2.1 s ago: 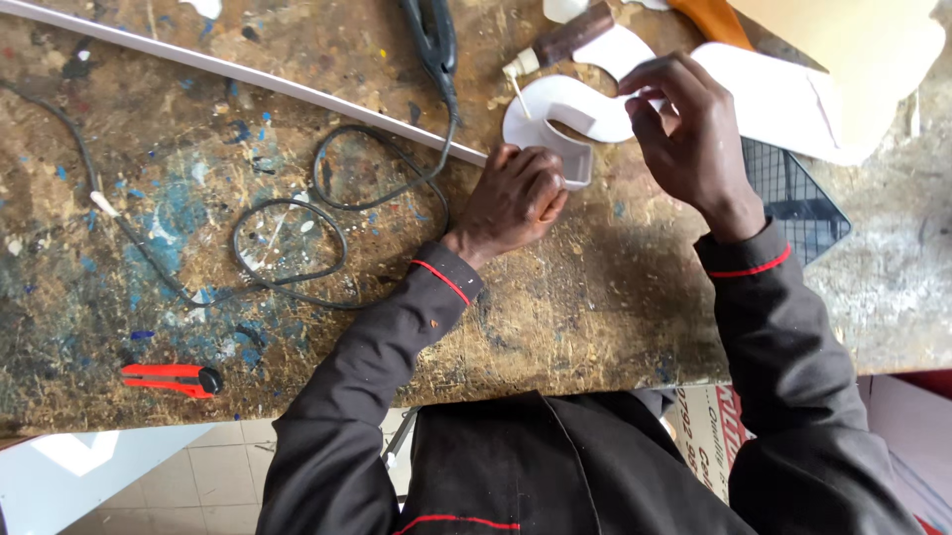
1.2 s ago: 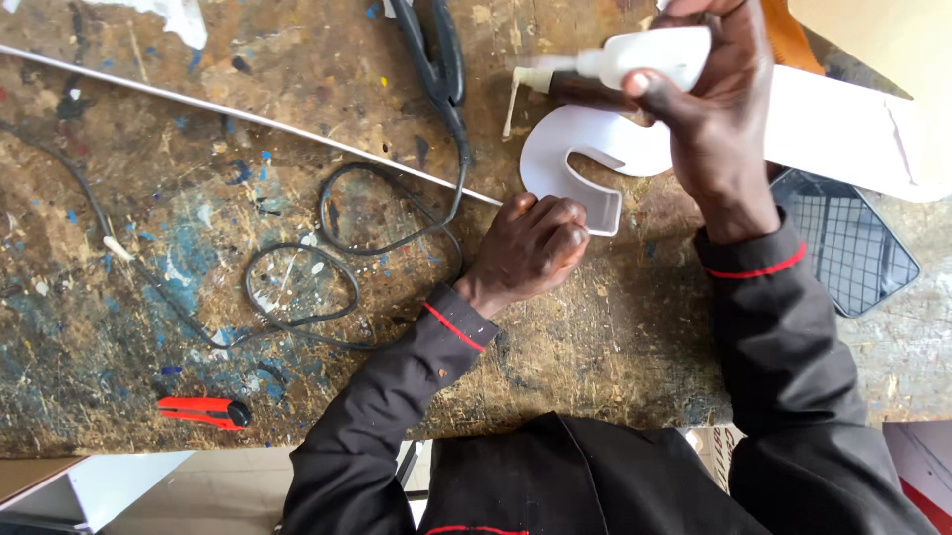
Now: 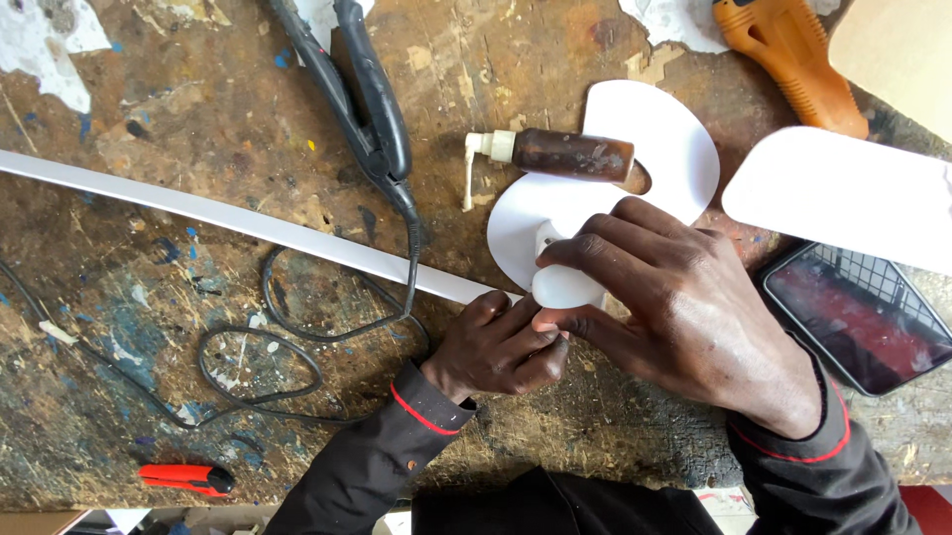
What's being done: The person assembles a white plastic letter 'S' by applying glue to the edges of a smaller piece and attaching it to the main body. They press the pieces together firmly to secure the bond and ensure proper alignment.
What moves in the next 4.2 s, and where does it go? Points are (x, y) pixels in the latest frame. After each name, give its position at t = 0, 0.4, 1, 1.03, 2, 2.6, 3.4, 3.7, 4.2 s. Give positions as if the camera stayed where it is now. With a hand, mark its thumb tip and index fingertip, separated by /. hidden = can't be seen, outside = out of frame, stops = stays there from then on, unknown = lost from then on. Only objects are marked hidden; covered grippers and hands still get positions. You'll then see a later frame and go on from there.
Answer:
white plastic letter S: (595, 196) (597, 194) (598, 192) (598, 192) (599, 192) (588, 204) (584, 271) stops
long white plastic strip: (268, 227) (269, 226) (262, 228) (261, 227) (252, 226) (176, 224) (30, 317) (24, 361) (123, 364)
white glue bottle: (565, 287) (564, 292) (562, 291) (562, 290) (565, 293) (751, 169) (520, 122) (520, 122) hidden
left hand: (566, 340)/(560, 343) (567, 349)/(562, 345) (560, 342)/(558, 342) (562, 343)/(559, 342) (569, 343)/(562, 341) (559, 329)/(554, 338) (568, 347)/(552, 366) (563, 334)/(551, 353) (537, 328)/(544, 319)
right hand: (555, 309)/(555, 258) (549, 312)/(560, 267) (550, 308)/(555, 267) (548, 309)/(555, 267) (563, 304)/(554, 271) (680, 190)/(810, 123) (584, 340)/(583, 332) (578, 371)/(575, 358) (602, 354)/(596, 356)

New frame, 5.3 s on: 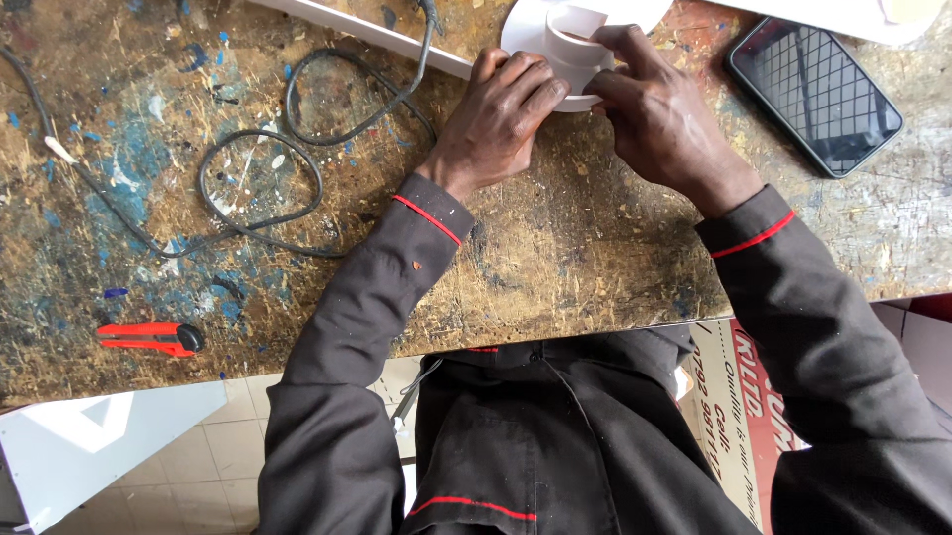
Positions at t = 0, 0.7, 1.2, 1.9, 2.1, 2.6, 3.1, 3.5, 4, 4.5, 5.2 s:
white plastic letter S: (558, 27) (554, 44) (540, 40) outside outside outside outside outside outside outside outside
long white plastic strip: (379, 37) (428, 49) (407, 51) (278, 11) (281, 6) (272, 1) outside outside outside outside outside
left hand: (529, 110)/(559, 89) (540, 105)/(558, 93) (542, 111)/(563, 101) (568, 95)/(590, 72) (569, 96)/(592, 67) (567, 88)/(581, 84) (567, 92)/(585, 85) stops
right hand: (613, 99)/(598, 102) (613, 105)/(581, 97) (618, 102)/(570, 98) (649, 72)/(585, 64) (640, 72)/(592, 59) (632, 65)/(592, 31) (634, 68)/(589, 57) (624, 76)/(585, 39) (636, 30)/outside outside (656, 17)/outside

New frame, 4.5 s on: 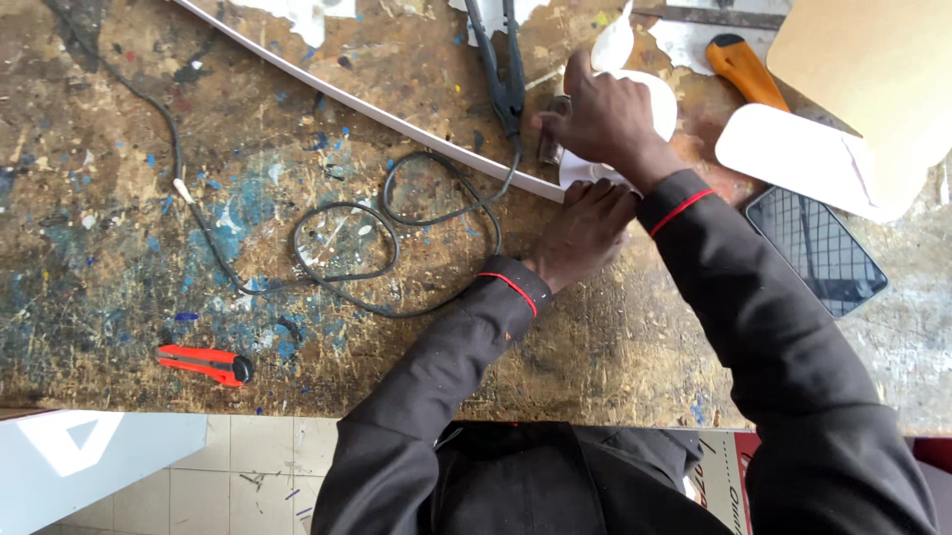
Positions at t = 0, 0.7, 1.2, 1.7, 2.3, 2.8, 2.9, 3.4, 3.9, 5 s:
white plastic letter S: (617, 141) (620, 136) (623, 136) (625, 136) (628, 137) (630, 137) (633, 135) (632, 143) (635, 145) (635, 129)
long white plastic strip: (364, 108) (359, 103) (348, 90) (344, 92) (356, 95) (367, 100) (357, 99) (347, 108) (360, 110) (390, 82)
brown spray bottle: (552, 131) (733, 155) (710, 182) (696, 197) (726, 111) (700, 90) stops
left hand: (613, 226)/(629, 215) (614, 222)/(628, 217) (612, 221)/(622, 220) (619, 221)/(628, 221) (622, 217)/(632, 214) (622, 216)/(632, 214) (619, 220)/(629, 215) (620, 220)/(635, 215) (625, 219)/(635, 214) (590, 214)/(595, 209)
right hand: (531, 120)/(578, 58) (701, 185)/(694, 143) (704, 141)/(693, 209) (682, 154)/(686, 211) (714, 116)/(728, 82) (666, 158)/(682, 108) (653, 178)/(665, 138) (660, 195)/(663, 147) (667, 198)/(665, 162) (661, 190)/(644, 195)

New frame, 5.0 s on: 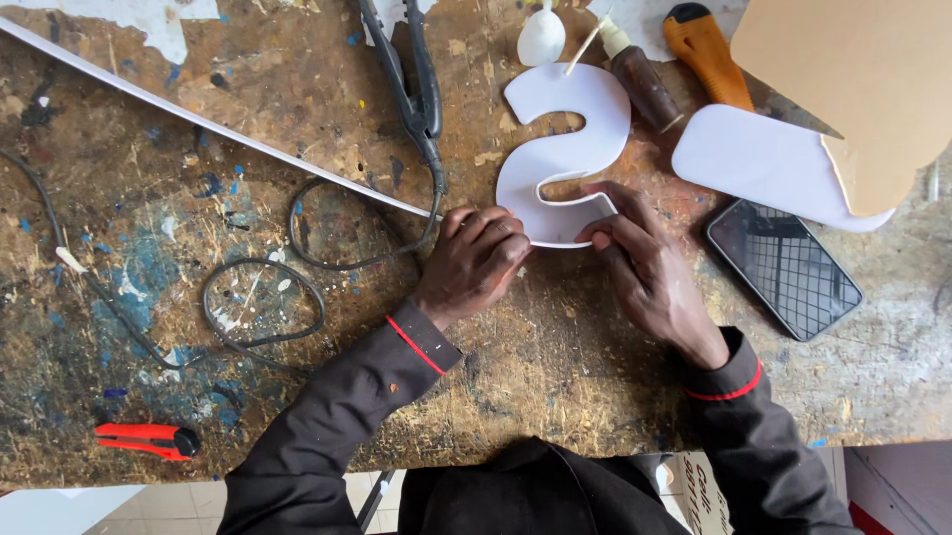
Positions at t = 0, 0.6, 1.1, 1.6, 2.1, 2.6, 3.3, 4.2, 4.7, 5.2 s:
white plastic letter S: (565, 152) (547, 160) (545, 161) (546, 165) (546, 174) (540, 156) (548, 157) (553, 153) (553, 150) (563, 144)
long white plastic strip: (245, 140) (239, 138) (272, 160) (295, 174) (277, 176) (240, 144) (296, 148) (331, 153) stops
white glue bottle: (541, 37) (541, 37) (541, 37) (541, 37) (541, 37) (535, 34) (648, 200) (612, 219) (605, 224) (614, 224)
left hand: (527, 245)/(530, 247) (534, 256)/(543, 257) (545, 250)/(544, 266) (546, 252)/(546, 267) (545, 251)/(544, 266) (539, 249)/(550, 249) (545, 259)/(546, 256) (537, 259)/(536, 265) (535, 257)/(538, 264) (551, 255)/(544, 250)
right hand: (596, 237)/(579, 237) (599, 235)/(578, 241) (596, 233)/(576, 239) (594, 245)/(575, 222) (593, 247)/(579, 194) (523, 58)/(547, 19) (622, 192)/(629, 185) (608, 213)/(591, 190) (597, 217)/(584, 195) (598, 217)/(593, 192)

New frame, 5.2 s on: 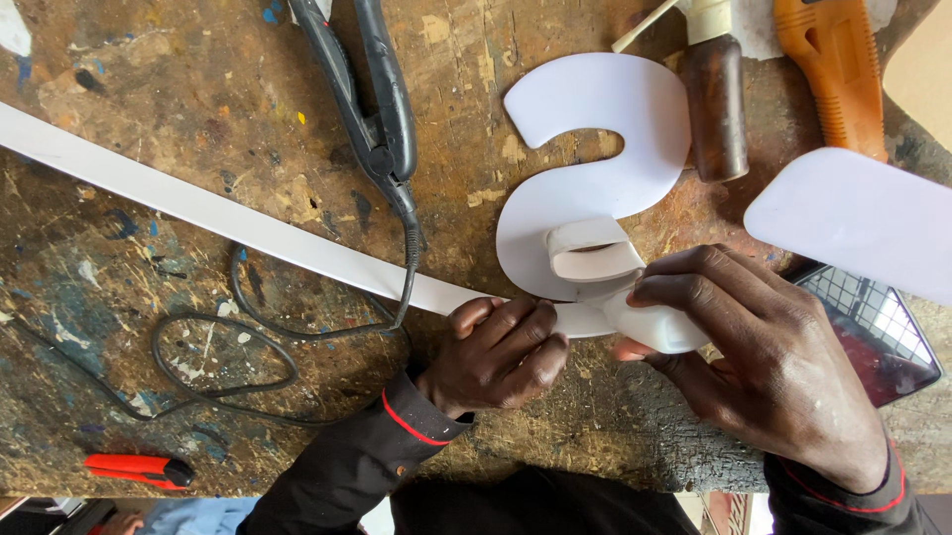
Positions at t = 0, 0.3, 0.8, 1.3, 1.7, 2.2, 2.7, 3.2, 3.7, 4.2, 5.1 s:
white plastic letter S: (592, 184) (604, 181) (607, 188) (594, 204) (597, 222) (610, 229) (577, 237) (577, 237) (568, 228) (574, 243) (575, 231)
long white plastic strip: (253, 227) (260, 229) (236, 220) (150, 221) (132, 247) (129, 258) (156, 277) (164, 273) (208, 273) (155, 303) (152, 281)
white glue bottle: (654, 321) (667, 323) (794, 274) (428, 82) (424, 112) stops
left hand: (567, 340)/(559, 344) (559, 316)/(560, 293) (553, 324)/(564, 302) (530, 316)/(563, 318) (536, 305)/(562, 316) (488, 282)/(520, 279) (499, 311)/(533, 307) (502, 304)/(522, 313) (527, 296)/(541, 293) (523, 304)/(551, 303) (559, 316)/(566, 301)
right hand: (638, 344)/(634, 299) (643, 344)/(649, 297) (775, 302)/(800, 240) (427, 114)/(398, 80) (603, 353)/(593, 337) (632, 363)/(600, 352) (660, 349)/(606, 358) (669, 346)/(603, 360) (667, 336)/(615, 351) (639, 373)/(613, 360) (630, 338)/(605, 340)

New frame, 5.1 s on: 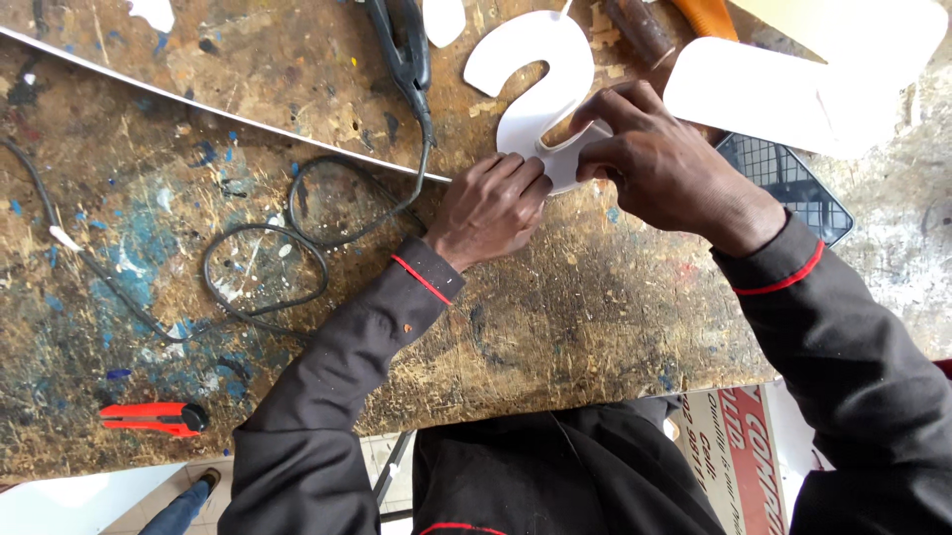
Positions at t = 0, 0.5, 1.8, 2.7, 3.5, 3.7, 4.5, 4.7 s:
white plastic letter S: (544, 101) (547, 101) (524, 99) (517, 107) (503, 123) (503, 120) (515, 122) (520, 124)
long white plastic strip: (253, 123) (247, 119) (203, 125) (210, 142) (292, 147) (294, 148) (315, 151) (317, 153)
left hand: (544, 203)/(546, 180) (555, 188)/(546, 184) (567, 185)/(560, 166) (526, 193)/(529, 176) (517, 200)/(534, 201) (536, 193)/(538, 197) (545, 189)/(547, 205) (546, 190)/(547, 205)
right hand: (593, 170)/(575, 176) (610, 162)/(576, 179) (598, 145)/(600, 94) (590, 147)/(604, 85) (585, 136)/(585, 73) (585, 135)/(588, 71) (607, 116)/(599, 64) (606, 118)/(592, 74)

